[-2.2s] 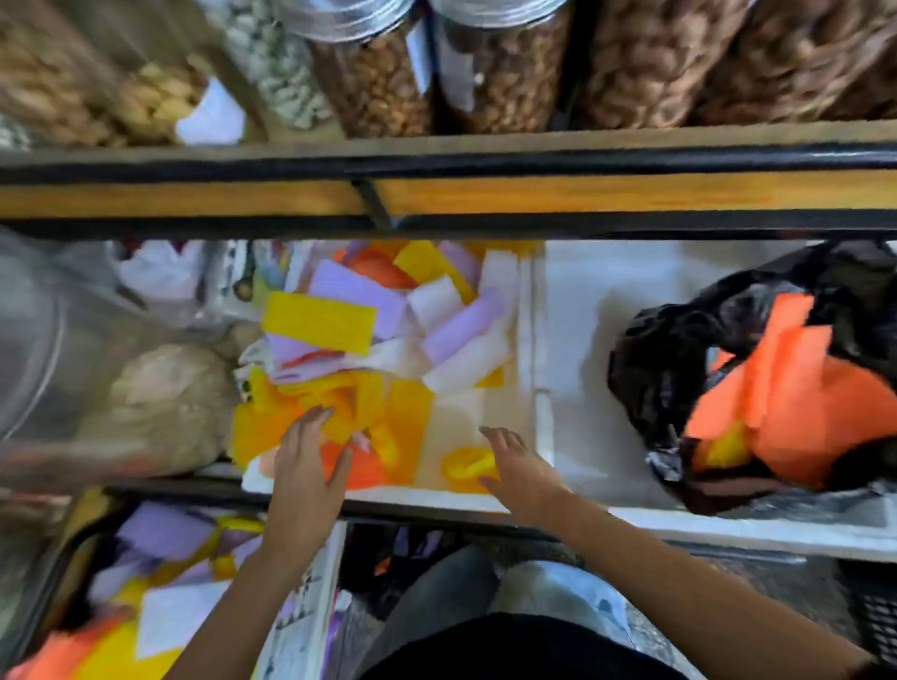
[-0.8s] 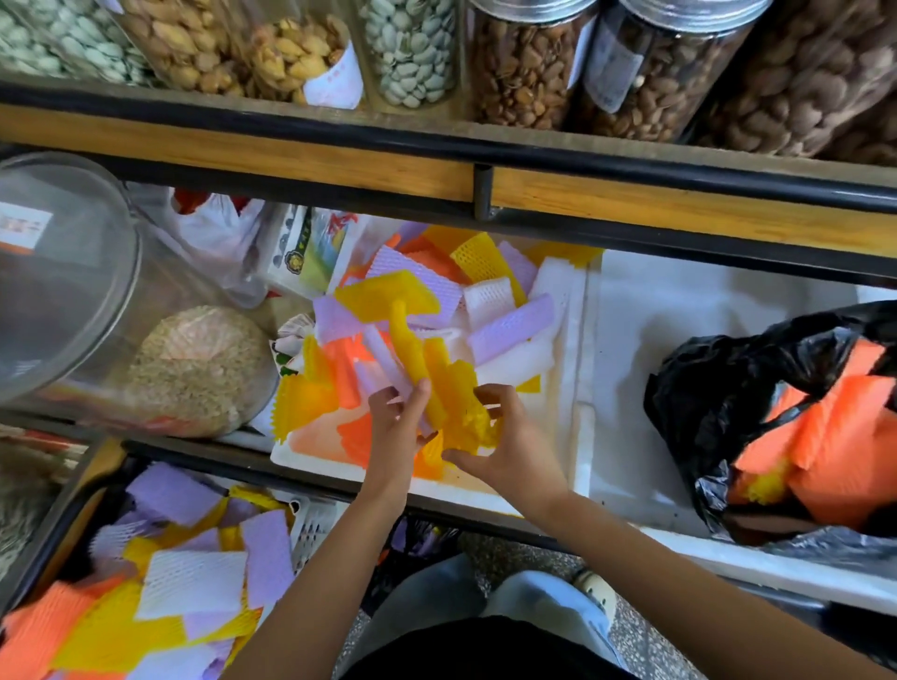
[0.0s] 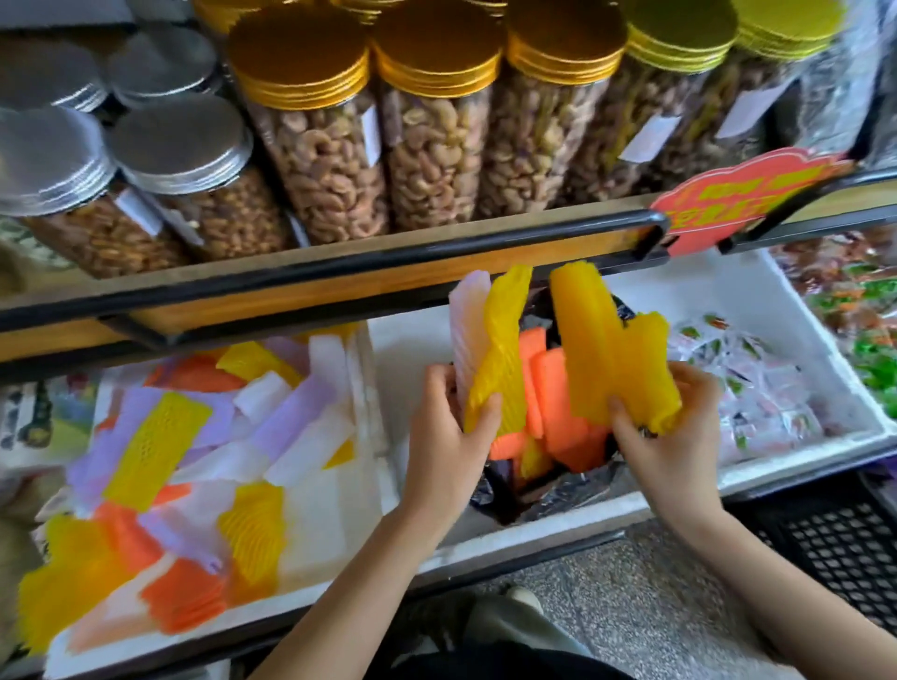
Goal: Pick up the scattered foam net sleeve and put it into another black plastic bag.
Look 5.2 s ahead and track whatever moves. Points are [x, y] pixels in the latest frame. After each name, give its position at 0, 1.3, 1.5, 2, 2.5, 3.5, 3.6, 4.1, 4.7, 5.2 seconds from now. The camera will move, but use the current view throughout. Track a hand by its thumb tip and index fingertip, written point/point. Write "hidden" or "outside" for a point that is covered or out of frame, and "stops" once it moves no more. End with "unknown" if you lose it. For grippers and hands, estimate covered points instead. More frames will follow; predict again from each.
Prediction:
black plastic bag: [547, 421] [498, 406] [520, 399] [541, 388] [571, 398] stops
bunch of yellow foam sleeves: [611, 351] [594, 324] [594, 324] [594, 324] [594, 324] hidden hidden hidden hidden hidden
bunch of lilac and yellow foam sleeves: [488, 348] [571, 354] [606, 344] [623, 333] [636, 333] hidden hidden hidden hidden hidden
bunch of white and yellow foam sleeves: [308, 446] [308, 446] [308, 446] [308, 446] [308, 446] [275, 440] [271, 437] [259, 449] [324, 473] [287, 461]
left hand: [499, 392]/[476, 393] [556, 392]/[562, 365] [592, 384]/[595, 358] [620, 366]/[620, 351] [414, 435]/[430, 416] [205, 481]/[217, 468] [193, 471]/[198, 459] [249, 500]/[252, 461] [198, 501]/[202, 478] [230, 480]/[239, 475]
right hand: [611, 397]/[658, 363] [621, 355]/[640, 368] [677, 302]/[696, 328] [728, 311]/[741, 296] [505, 372]/[494, 349] [332, 488]/[324, 456] [311, 464]/[314, 436] [242, 464]/[278, 464] [315, 475]/[341, 451] [259, 474]/[293, 453]

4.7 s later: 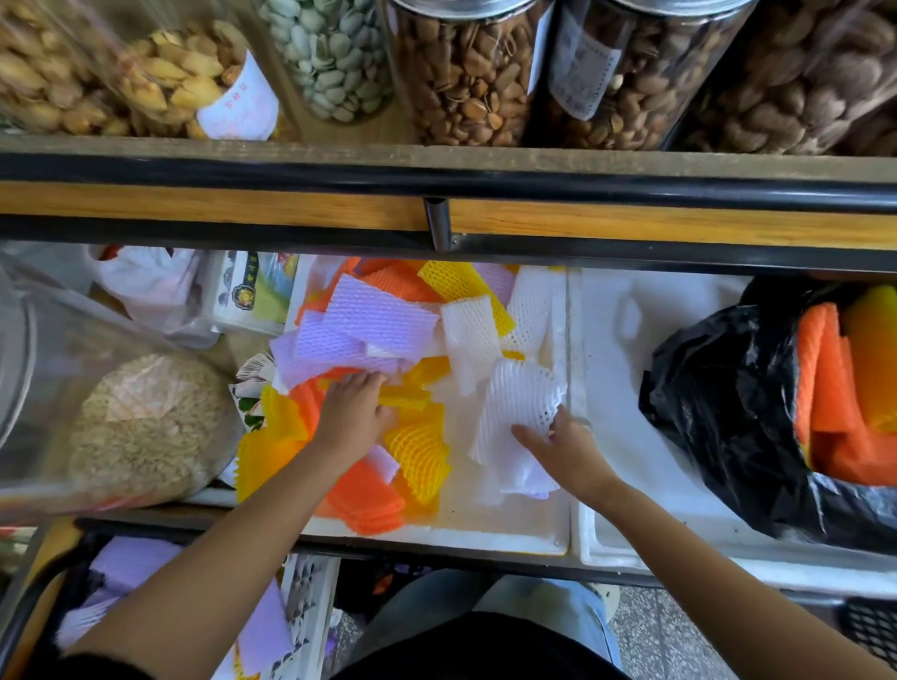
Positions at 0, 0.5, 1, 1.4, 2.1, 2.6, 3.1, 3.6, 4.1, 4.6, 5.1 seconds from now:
black plastic bag: [778, 414] [778, 414] [778, 414] [778, 414] [778, 414] [778, 414] [778, 414] [781, 404] [799, 406] [728, 424] [728, 424]
bunch of white and yellow foam sleeves: [516, 423] [489, 402] [527, 420] [548, 447] outside outside outside outside outside hidden hidden
lilac and yellow foam sleeve pair: hidden hidden [434, 464] [446, 464] [672, 368] outside outside [896, 376] [784, 395] [833, 471] [833, 471]
left hand: [380, 408]/[384, 385] [447, 411]/[444, 403] [434, 461]/[419, 414] [442, 478]/[437, 446] [684, 396]/[657, 341] outside outside [823, 350]/[828, 349] [855, 348]/[847, 356] [612, 406]/[634, 395] [369, 504]/[349, 478]
right hand: [515, 426]/[536, 405] [467, 410]/[489, 393] [521, 423]/[538, 403] [544, 449]/[556, 433] outside outside outside outside [818, 414]/[797, 368] [854, 450]/[827, 420] [467, 475]/[465, 448]

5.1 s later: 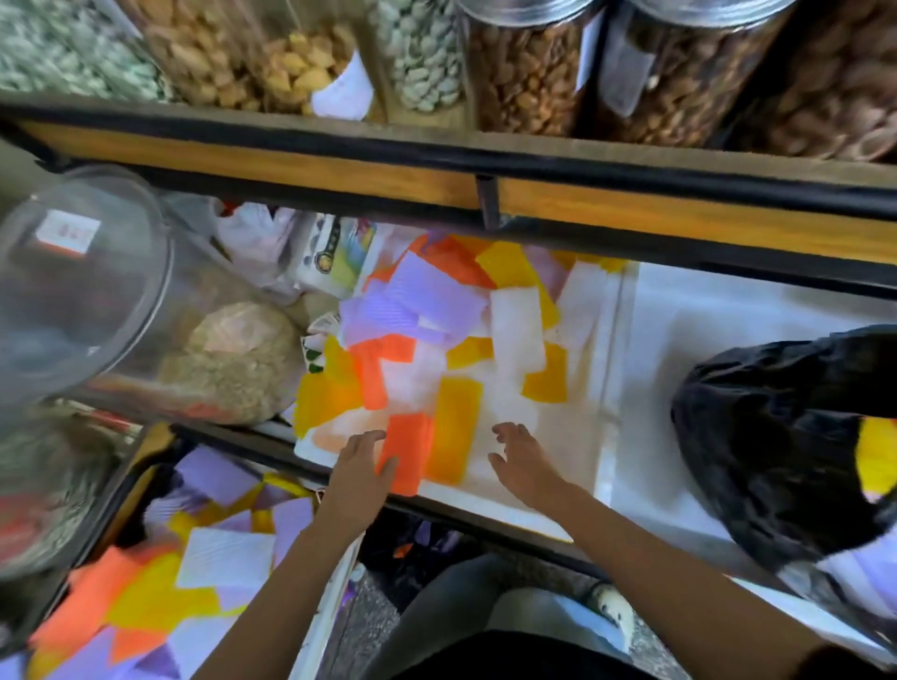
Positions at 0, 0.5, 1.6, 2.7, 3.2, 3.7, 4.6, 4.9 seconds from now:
black plastic bag: [799, 456] [799, 456] [799, 456] [799, 456] [799, 456] [799, 456] [877, 473] [875, 470]
bunch of orange and yellow foam sleeves: [406, 451] [404, 455] [478, 418] [692, 393] outside outside outside outside
yellow foam sleeves: [327, 390] [327, 390] [337, 366] [607, 397] outside outside outside outside
left hand: [398, 453]/[385, 430] [412, 466]/[387, 443] [352, 372]/[323, 345] [629, 454]/[634, 427] outside outside outside outside
right hand: [490, 449]/[493, 426] [454, 432]/[464, 439] [464, 430]/[472, 419] [643, 414]/[652, 378] outside outside outside outside

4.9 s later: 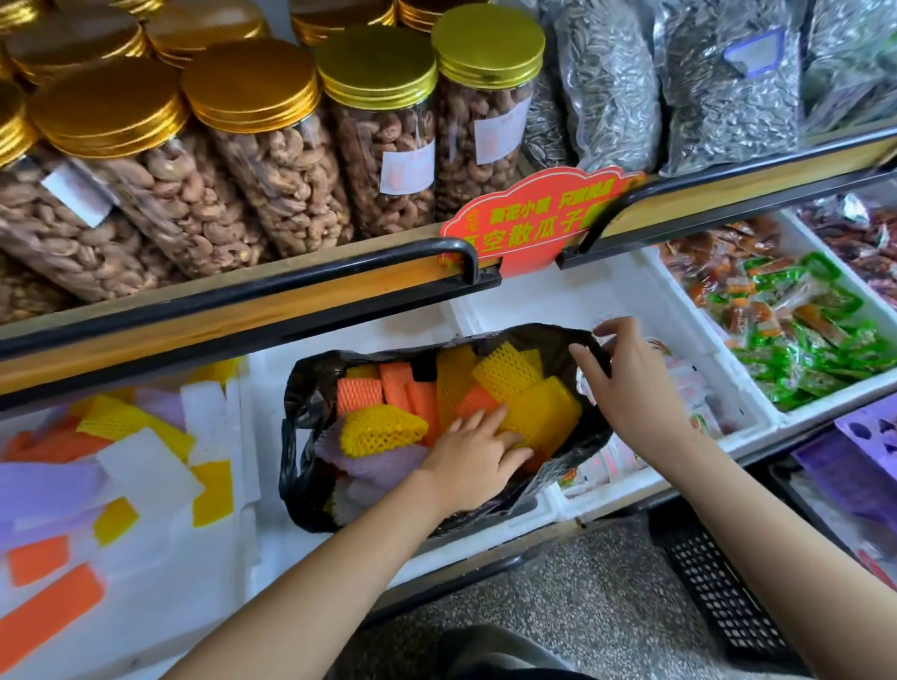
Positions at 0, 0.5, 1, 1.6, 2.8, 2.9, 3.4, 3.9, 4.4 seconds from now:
black plastic bag: [442, 428] [515, 419] stops
bunch of orange and yellow foam sleeves: [512, 400] [420, 423] hidden hidden hidden hidden hidden hidden hidden
yellow foam sleeves: [544, 414] [449, 455] hidden hidden hidden hidden hidden hidden hidden
bunch of lilac, white and orange foam sleeves: hidden [149, 472] [149, 472] [132, 484] outside outside outside outside outside
left hand: [525, 450]/[522, 429] [203, 445]/[222, 419] [6, 670]/[10, 632] [43, 650]/[41, 626] outside outside outside outside outside
right hand: [573, 345]/[593, 341] [268, 403]/[270, 391] [154, 508]/[166, 461] [146, 497]/[166, 484] [39, 502]/[60, 454] [61, 513]/[79, 459] [13, 614]/[35, 595] [39, 549]/[28, 520] [3, 558]/outside

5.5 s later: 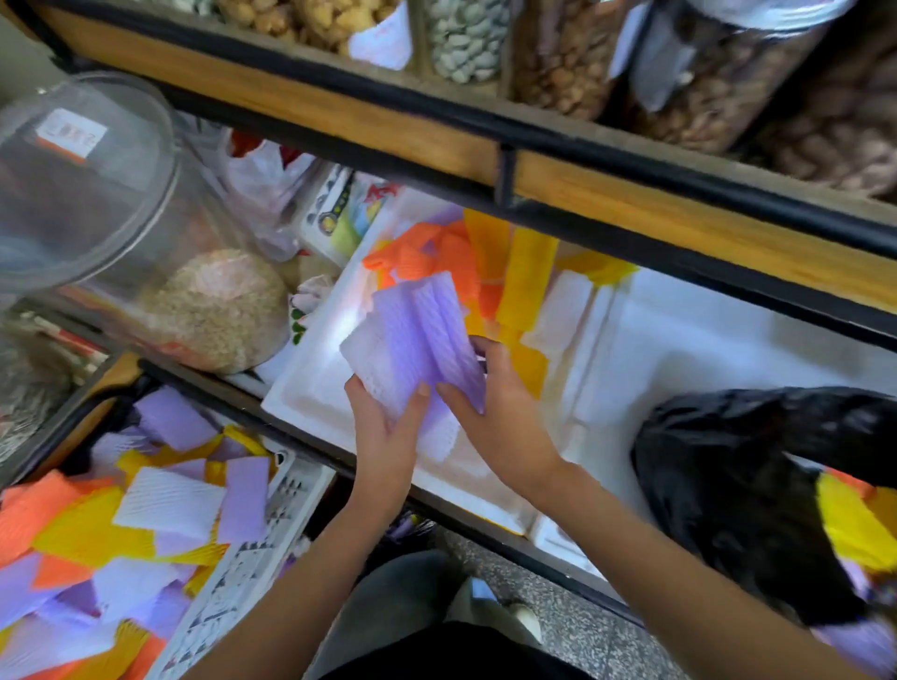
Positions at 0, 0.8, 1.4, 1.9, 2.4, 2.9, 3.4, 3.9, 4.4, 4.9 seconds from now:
black plastic bag: [771, 498] [771, 498] [771, 498] [728, 495] [733, 481] [793, 528] [794, 550] stops
bunch of lilac, white and orange foam sleeves: [416, 358] outside outside outside outside outside outside stops
white and yellow foam sleeve bunch: [559, 313] [559, 313] [559, 313] [559, 313] [559, 313] [559, 313] [559, 313] [536, 318] [505, 363] [440, 354]
lilac and orange foam sleeve pair: hidden [439, 307] [439, 307] [439, 307] [439, 307] [439, 307] [439, 307] [439, 307] [419, 298] [399, 369]
left hand: [435, 384]/[393, 362] outside outside [894, 482]/[866, 416] outside [846, 419]/[863, 434] [445, 371]/[447, 354] [450, 342]/[454, 289] [434, 331]/[431, 328] [423, 316]/[428, 330]
right hand: [447, 383]/[470, 338] outside outside outside outside outside [554, 367]/[577, 332] [527, 320]/[564, 317] [506, 368]/[516, 382] [450, 356]/[455, 328]

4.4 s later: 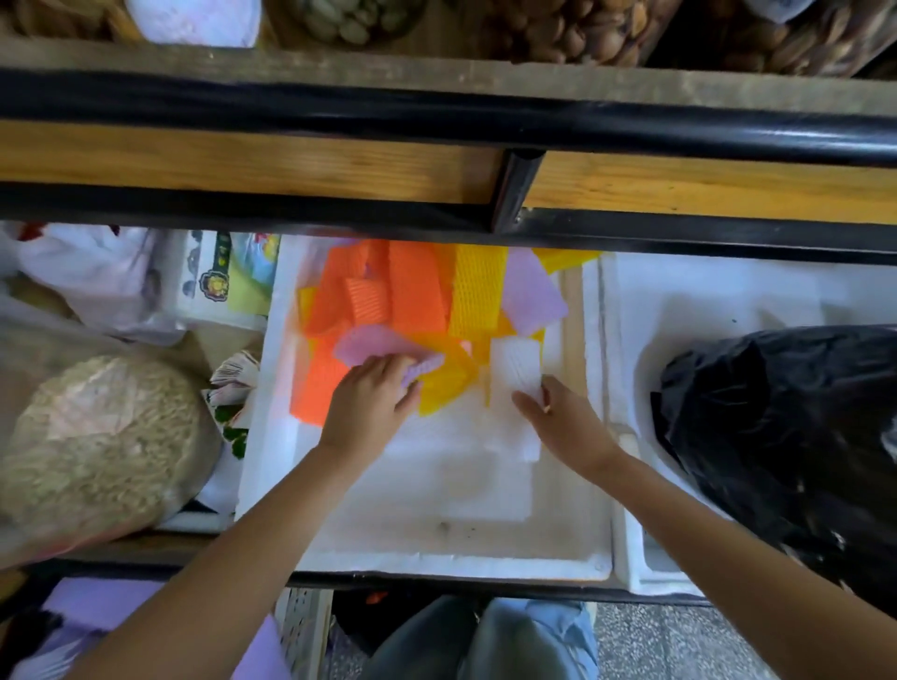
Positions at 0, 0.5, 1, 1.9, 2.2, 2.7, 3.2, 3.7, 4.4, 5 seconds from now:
black plastic bag: [785, 442] [785, 442] [785, 442] [785, 442] [785, 442] [785, 442] [785, 442] [785, 442] outside outside
white and yellow foam sleeve bunch: [514, 393] [445, 427] [446, 408] [449, 481] [513, 463] hidden outside hidden hidden hidden
lilac and orange foam sleeve pair: [381, 351] [407, 478] [384, 451] [372, 462] [436, 445] outside outside outside outside outside
left hand: [415, 383]/[407, 378] [407, 389]/[416, 400] [399, 445]/[396, 410] [380, 475]/[363, 468] [467, 470]/[446, 429] outside outside outside outside outside
right hand: [516, 395]/[531, 406] [452, 416]/[445, 378] [464, 402]/[463, 399] [455, 478]/[492, 436] [510, 457]/[540, 394] outside outside outside outside outside

